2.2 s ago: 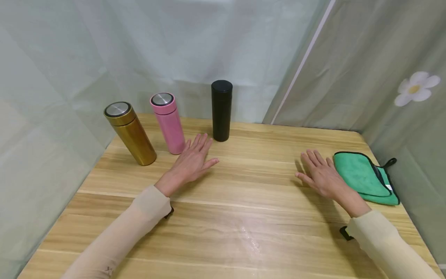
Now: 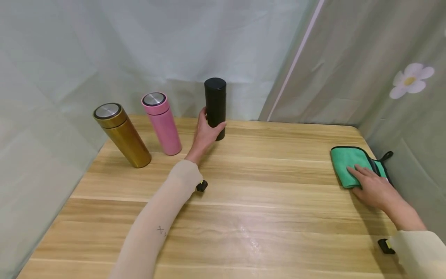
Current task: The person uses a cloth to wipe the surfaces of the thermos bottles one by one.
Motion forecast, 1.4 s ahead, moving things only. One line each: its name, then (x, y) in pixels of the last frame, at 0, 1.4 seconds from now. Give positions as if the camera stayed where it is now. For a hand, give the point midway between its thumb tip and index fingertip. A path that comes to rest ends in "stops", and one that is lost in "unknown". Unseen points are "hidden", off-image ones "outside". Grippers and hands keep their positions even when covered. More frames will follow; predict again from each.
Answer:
black thermos bottle: (216, 109) (222, 117)

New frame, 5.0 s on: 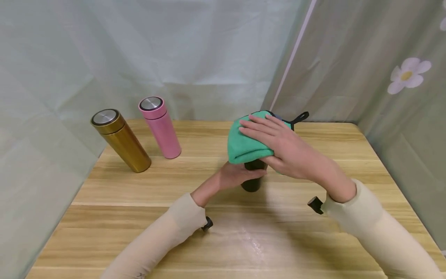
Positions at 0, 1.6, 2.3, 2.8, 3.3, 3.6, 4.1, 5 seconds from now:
black thermos bottle: (254, 168) (249, 184) (251, 180) (252, 177) (255, 161) (256, 160) (256, 159) (248, 164)
green cloth with black trim: (256, 137) (267, 154) (256, 147) (255, 144) (260, 142) (265, 140) (278, 144) (270, 154)
right hand: (246, 139) (272, 167) (248, 160) (243, 144) (249, 127) (259, 125) (279, 139) (275, 169)

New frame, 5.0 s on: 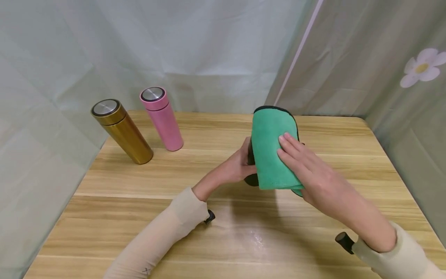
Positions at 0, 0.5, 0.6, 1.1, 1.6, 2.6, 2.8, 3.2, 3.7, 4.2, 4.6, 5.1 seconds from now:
black thermos bottle: (252, 159) (253, 168) (254, 170) (256, 178) (258, 156) stops
green cloth with black trim: (277, 150) (264, 145) (263, 143) (262, 139) (268, 136) (295, 139) (304, 135) (288, 145) (286, 152) (273, 182) (273, 181) (279, 173)
right hand: (281, 165) (260, 154) (259, 152) (255, 142) (258, 121) (290, 132) (301, 127) (289, 131) (275, 148) (264, 173) (262, 171) (269, 161)

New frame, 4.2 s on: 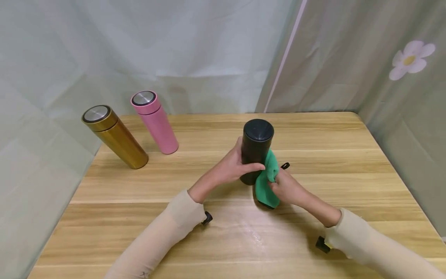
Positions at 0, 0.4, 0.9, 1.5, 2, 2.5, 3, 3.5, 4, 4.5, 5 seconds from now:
green cloth with black trim: (268, 180) (267, 179) (273, 171) (281, 154) (275, 152) (265, 149) (263, 161) (260, 179) (262, 179) (266, 176) (270, 165)
left hand: (252, 150) (250, 152) (242, 151) (241, 152) (241, 153) (238, 156) (240, 155) (241, 156) (242, 159) (240, 154) (239, 151)
right hand: (258, 171) (257, 170) (262, 160) (274, 147) (265, 148) (256, 142) (249, 161) (250, 174) (250, 172) (256, 163) (259, 155)

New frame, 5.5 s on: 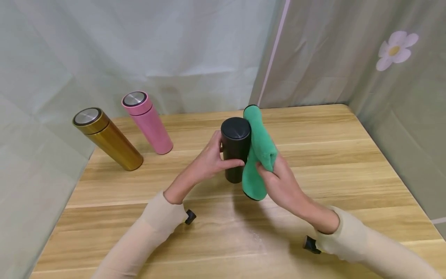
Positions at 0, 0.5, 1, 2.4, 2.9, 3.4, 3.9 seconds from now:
black thermos bottle: (236, 150) (231, 151) (230, 150) (230, 151) (223, 142) (211, 127) (204, 119)
green cloth with black trim: (259, 153) (250, 152) (245, 157) (244, 173) (243, 173) (245, 172) (256, 166)
left hand: (231, 146) (225, 148) (225, 149) (226, 150) (219, 141) (213, 131) (208, 123)
right hand: (249, 145) (241, 143) (235, 153) (233, 164) (236, 165) (239, 165) (252, 159)

